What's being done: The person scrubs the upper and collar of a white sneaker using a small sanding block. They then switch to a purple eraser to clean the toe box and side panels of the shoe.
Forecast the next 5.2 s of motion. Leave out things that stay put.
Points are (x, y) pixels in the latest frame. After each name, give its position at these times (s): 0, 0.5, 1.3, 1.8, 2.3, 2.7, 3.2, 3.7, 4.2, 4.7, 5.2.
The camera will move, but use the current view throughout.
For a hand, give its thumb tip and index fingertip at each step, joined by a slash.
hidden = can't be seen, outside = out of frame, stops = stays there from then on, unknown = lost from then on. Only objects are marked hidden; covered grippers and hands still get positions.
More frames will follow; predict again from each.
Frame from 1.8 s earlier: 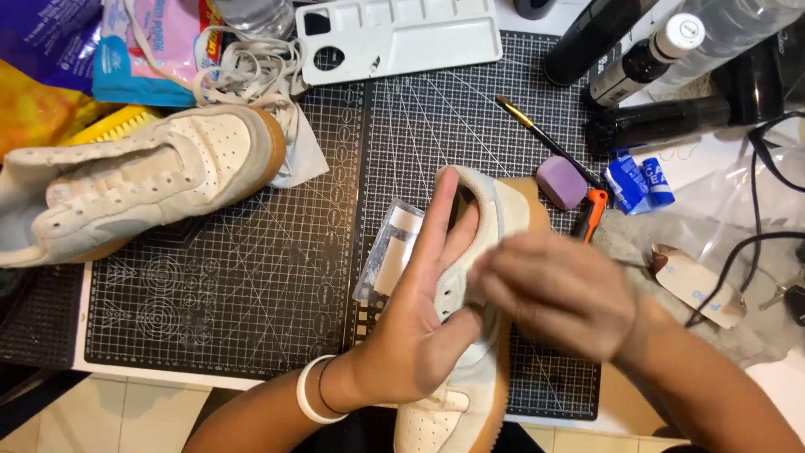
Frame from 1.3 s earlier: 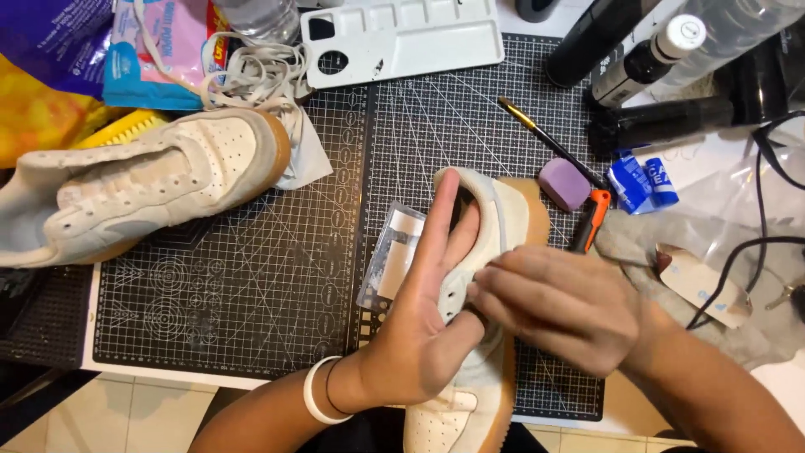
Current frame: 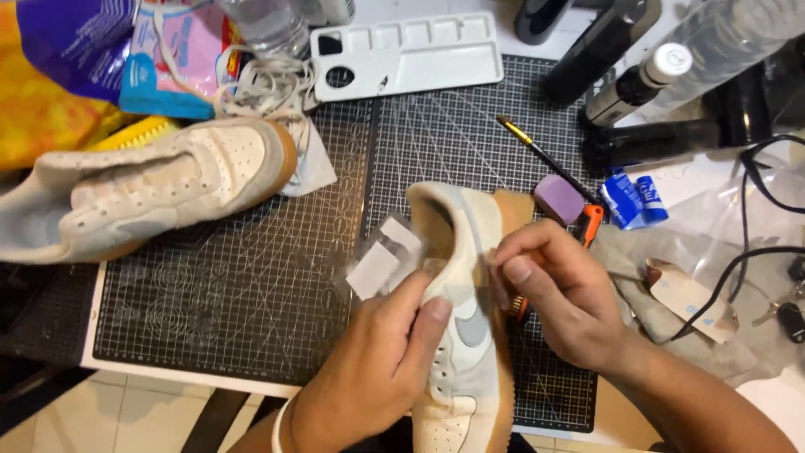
white sneaker with gum sole: (463, 321) (460, 308) (462, 316) (467, 324) (467, 326) (467, 326) (468, 326) (477, 321) (444, 284) (424, 286) (422, 294)
small maroon sanding piece: (498, 282) hidden hidden (481, 298) hidden hidden hidden hidden (543, 189) (477, 206) (484, 241)
left hand: (446, 304)/(455, 292) (454, 294)/(462, 297) (464, 301)/(463, 317) (464, 301)/(465, 310) (466, 298)/(466, 316) (467, 297)/(472, 298) (468, 297)/(479, 272) (461, 287)/(459, 307) (473, 292)/(445, 237) (456, 279)/(442, 262) (454, 283)/(445, 263)
right hand: (516, 266)/(499, 265) (491, 282)/(490, 271) (497, 295)/(494, 287) (490, 301)/(487, 295) (494, 298)/(493, 294) (502, 268)/(499, 269) (505, 254)/(500, 264) (527, 214)/(525, 219) (554, 187)/(551, 178) (510, 224)/(485, 208) (500, 268)/(478, 235)

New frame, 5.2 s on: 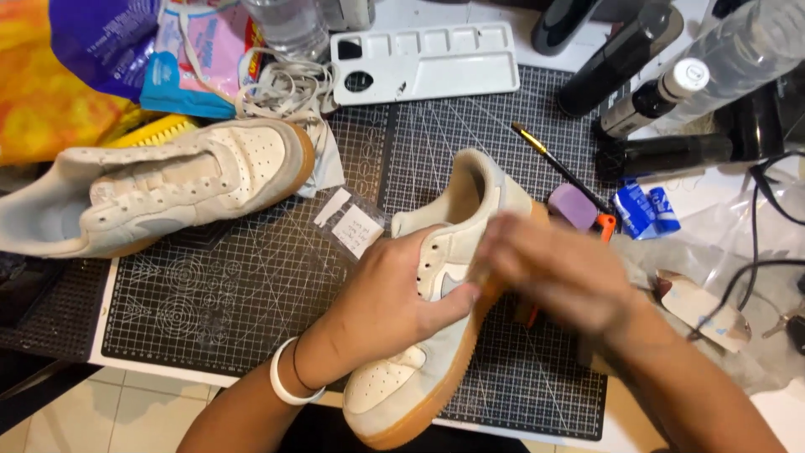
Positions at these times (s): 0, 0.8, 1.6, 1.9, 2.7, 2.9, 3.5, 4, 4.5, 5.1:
white sneaker with gum sole: (443, 297) (389, 327) (371, 303) (373, 299) (384, 296) (386, 297) (381, 299) stops
small maroon sanding piece: (506, 243) (516, 291) (470, 280) (465, 269) (470, 292) (469, 293) (466, 295) (463, 297) hidden hidden
left hand: (476, 286)/(465, 267) (400, 338)/(415, 325) (427, 332)/(381, 281) (434, 328)/(385, 282) (439, 326)/(394, 273) (442, 326)/(405, 271) (439, 328)/(394, 276) (435, 331)/(380, 279) (436, 332)/(400, 274) (437, 331)/(399, 275)
right hand: (518, 273)/(497, 240) (518, 289)/(511, 278) (459, 281)/(468, 275) (456, 263)/(465, 259) (469, 291)/(475, 286) (453, 273)/(468, 268) (451, 265)/(463, 258) (463, 299)/(469, 295) (437, 286)/(448, 279) (449, 289)/(465, 285)

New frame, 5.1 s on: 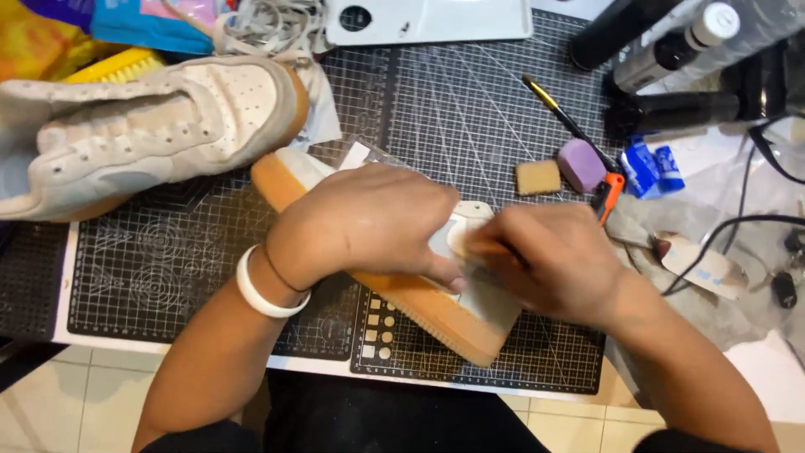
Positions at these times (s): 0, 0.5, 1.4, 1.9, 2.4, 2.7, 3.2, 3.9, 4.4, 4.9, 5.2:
white sneaker with gum sole: (396, 264) (406, 262) (423, 267) (426, 266) (418, 267) (410, 271) (399, 267) (403, 272) (398, 278) (405, 268) (409, 270)
purple eraser block: (581, 165) (581, 165) (581, 165) (573, 160) (563, 154) (519, 276) (517, 268) (513, 252) (510, 248) (605, 160) (593, 146)
left hand: (463, 294)/(419, 236) (469, 292)/(422, 236) (440, 302)/(449, 222) (463, 294)/(423, 234) (474, 305)/(440, 234) (468, 297)/(430, 233) (469, 299)/(420, 235) (476, 308)/(418, 237) (466, 309)/(411, 240) (460, 308)/(401, 245) (463, 309)/(409, 240)
right hand: (477, 249)/(493, 245) (495, 232)/(505, 228) (536, 174)/(539, 158) (583, 183)/(588, 142) (572, 178)/(583, 117) (550, 292)/(508, 262) (541, 287)/(498, 259) (519, 281)/(503, 243) (522, 274)/(490, 242) (593, 160)/(598, 134) (527, 222)/(551, 147)

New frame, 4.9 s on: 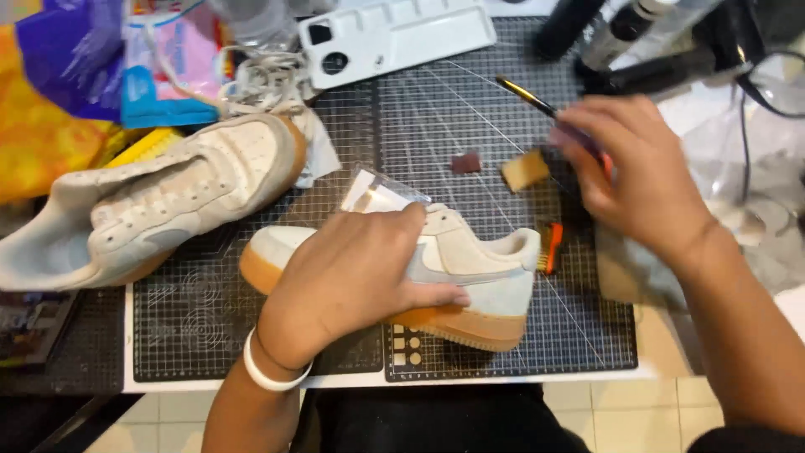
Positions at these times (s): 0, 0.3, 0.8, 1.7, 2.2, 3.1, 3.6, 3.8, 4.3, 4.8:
white sneaker with gum sole: (405, 277) (410, 278) (413, 269) (421, 287) (416, 268) (410, 257) (416, 268) (419, 269) (422, 274) (422, 278)
tan rubber eraser block: (525, 170) (525, 170) (525, 170) (499, 175) (444, 252) (448, 226) (458, 182) (465, 219) (455, 266) (447, 271)
left hand: (464, 304)/(398, 256) (467, 305)/(405, 251) (466, 295)/(403, 231) (446, 274)/(405, 205) (440, 287)/(421, 221) (445, 280)/(428, 218) (451, 282)/(425, 221) (451, 283)/(428, 217) (452, 292)/(428, 222) (458, 303)/(422, 221)
right hand: (561, 142)/(560, 118) (508, 212)/(507, 141) (567, 318)/(528, 272) (507, 193)/(490, 150) (453, 276)/(434, 247) (454, 235)/(435, 215) (443, 193)/(432, 168) (466, 237)/(448, 217) (458, 283)/(446, 257) (459, 292)/(441, 256)

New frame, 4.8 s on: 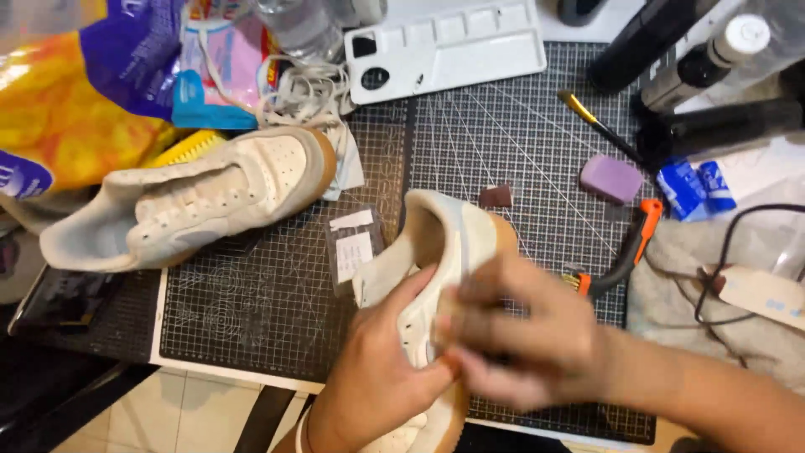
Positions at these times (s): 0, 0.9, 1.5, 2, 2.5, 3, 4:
tan rubber eraser block: (450, 321) (483, 300) (488, 302) (484, 299) (491, 263) (477, 266) (467, 311)
left hand: (457, 354)/(435, 264) (472, 339)/(433, 271) (481, 342)/(437, 271) (475, 339)/(436, 265) (468, 329)/(434, 263) (466, 340)/(436, 264) (466, 347)/(444, 263)
right hand: (453, 353)/(441, 315) (460, 303)/(468, 282) (463, 305)/(468, 290) (463, 306)/(469, 283) (467, 276)/(475, 251) (466, 287)/(466, 260) (464, 339)/(459, 307)

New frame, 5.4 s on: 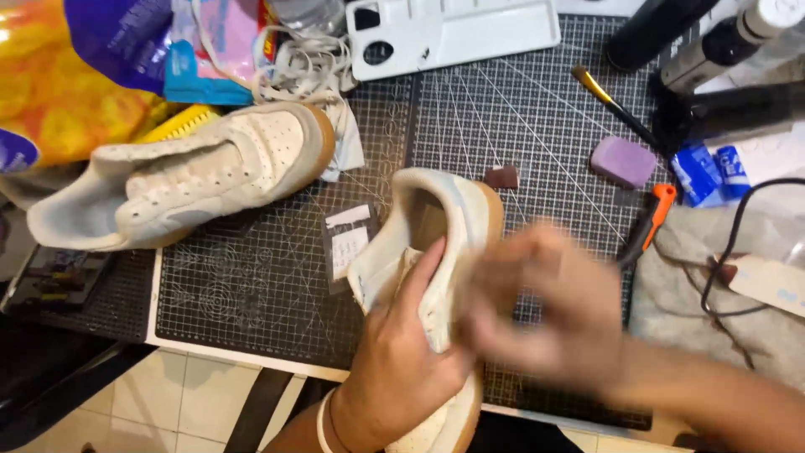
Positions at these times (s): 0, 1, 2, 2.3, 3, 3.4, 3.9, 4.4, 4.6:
white sneaker with gum sole: (430, 308) (429, 298) (422, 301) (420, 303) (419, 312) (415, 317) (434, 306) (445, 305) (441, 310)
tan rubber eraser block: (488, 289) (492, 241) (487, 239) (470, 264) (482, 256) (466, 316) (497, 313) (505, 286) (500, 281)
left hand: (482, 324)/(436, 239) (469, 316)/(451, 236) (464, 317)/(442, 236) (455, 324)/(436, 234) (460, 331)/(438, 244) (451, 343)/(433, 249) (498, 327)/(438, 231) (493, 308)/(446, 230) (487, 305)/(438, 225)
right hand: (465, 298)/(474, 292) (479, 274)/(467, 245) (468, 259)/(469, 238) (461, 295)/(454, 269) (465, 271)/(470, 245) (447, 341)/(455, 312) (474, 303)/(487, 302) (486, 274)/(491, 270) (479, 279)/(484, 269)

